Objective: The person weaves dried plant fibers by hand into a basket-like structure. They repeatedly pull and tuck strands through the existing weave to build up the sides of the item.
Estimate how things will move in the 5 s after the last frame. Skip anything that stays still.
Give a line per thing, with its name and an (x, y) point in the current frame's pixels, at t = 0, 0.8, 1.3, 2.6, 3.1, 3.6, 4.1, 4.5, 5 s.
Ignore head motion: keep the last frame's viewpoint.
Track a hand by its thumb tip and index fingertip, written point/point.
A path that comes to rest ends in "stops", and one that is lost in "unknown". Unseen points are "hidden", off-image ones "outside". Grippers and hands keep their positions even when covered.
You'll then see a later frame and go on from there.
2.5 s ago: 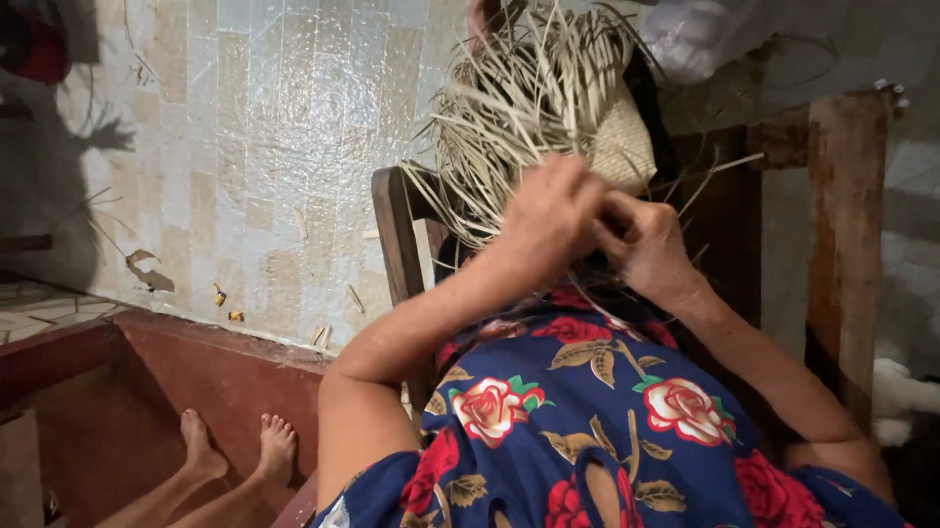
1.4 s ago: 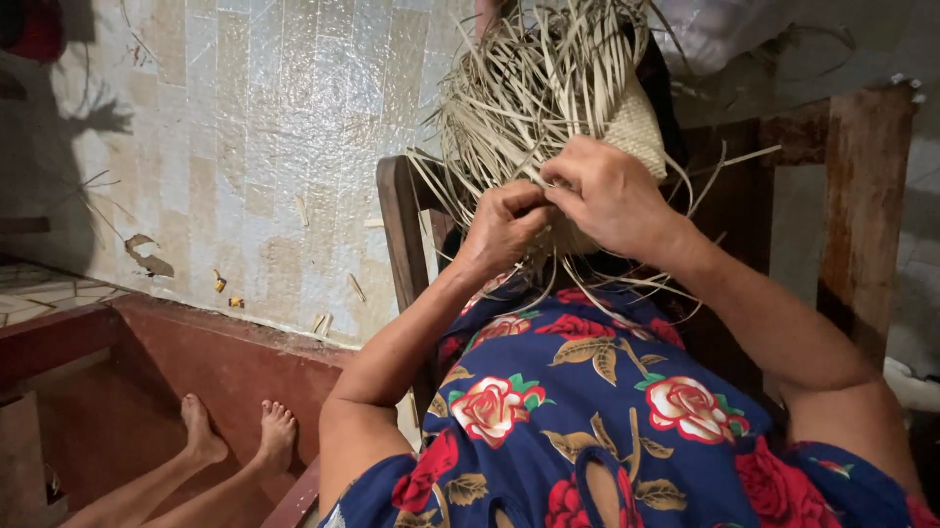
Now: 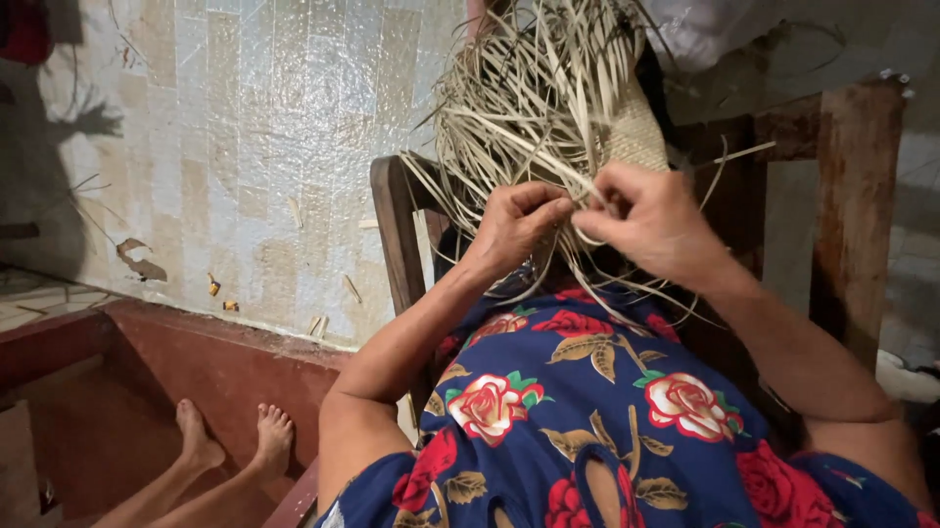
left hand: (576, 206)/(578, 205) (580, 214)/(575, 214) (570, 199)/(567, 203) (580, 200)/(570, 202) (576, 185)/(568, 203) (592, 198)/(578, 209) (589, 204)/(582, 208) (587, 197)/(583, 205) (592, 205)/(589, 197)
right hand: (579, 220)/(594, 213) (596, 192)/(578, 175) (569, 235)/(578, 228) (587, 219)/(590, 201) (578, 226)/(590, 224) (597, 234)/(607, 240) (599, 181)/(599, 181) (588, 232)/(603, 227) (605, 216)/(637, 223)

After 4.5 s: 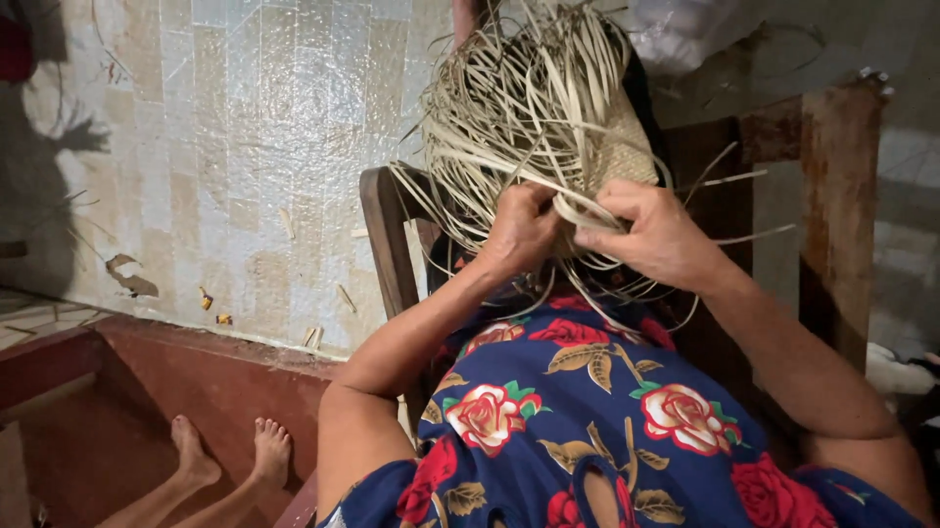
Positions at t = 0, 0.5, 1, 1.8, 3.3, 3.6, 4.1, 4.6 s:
partly woven straw basket with loose fiber strands: (554, 132) (551, 131) (550, 130) (558, 133) (578, 100) (559, 113) (552, 111) (553, 106)
left hand: (574, 205)/(571, 213) (579, 212)/(576, 204) (580, 204)/(575, 217) (584, 197)/(587, 194) (606, 204)/(601, 197) (570, 188)/(566, 180) (571, 182)/(558, 185) (571, 175)/(560, 178)
right hand: (576, 240)/(591, 234) (593, 223)/(624, 229) (593, 201)/(594, 187) (606, 260)/(646, 245) (570, 241)/(573, 258) (574, 249)/(584, 244) (571, 177)/(558, 158) (556, 182)/(557, 188)

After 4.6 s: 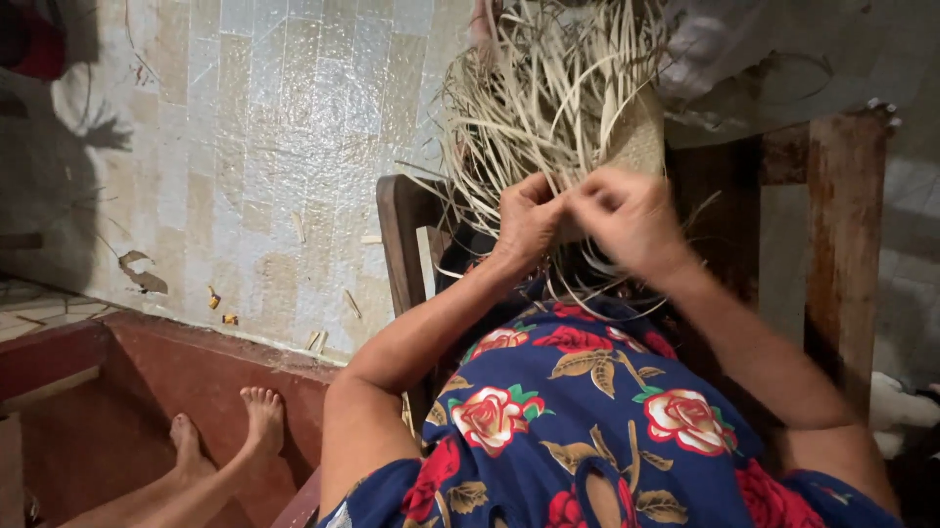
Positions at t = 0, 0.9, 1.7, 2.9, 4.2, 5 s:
left hand: (584, 189)/(573, 191) (585, 197)/(581, 190) (548, 213)/(552, 209) (574, 199)/(575, 197) (574, 221)/(572, 219) (585, 216)/(580, 213)
right hand: (570, 194)/(571, 201) (573, 228)/(596, 249) (581, 216)/(581, 209) (555, 248)/(567, 244) (589, 201)/(578, 177) (598, 237)/(601, 235)

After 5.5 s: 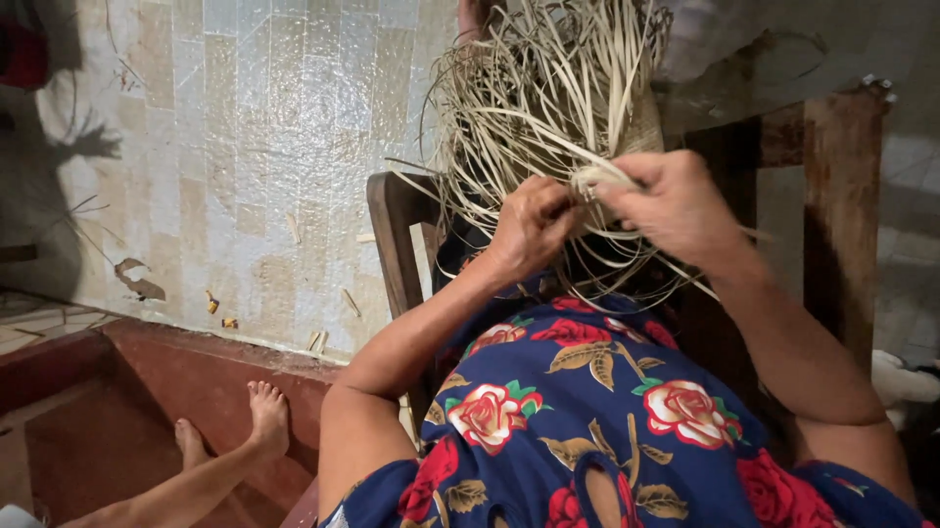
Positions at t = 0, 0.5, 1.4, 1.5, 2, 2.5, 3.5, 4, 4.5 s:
left hand: (579, 210)/(571, 209) (583, 202)/(585, 198) (586, 208)/(580, 212) (584, 208)/(580, 206) (589, 205)/(579, 211) (590, 210)/(582, 210) (591, 197)/(586, 203) (572, 168)/(575, 151) (590, 191)/(570, 211)
right hand: (598, 195)/(593, 171) (595, 234)/(617, 241) (586, 198)/(583, 168) (592, 223)/(595, 200) (609, 224)/(618, 242) (615, 192)/(612, 188) (646, 205)/(754, 142) (614, 264)/(617, 266) (595, 263)/(604, 267)

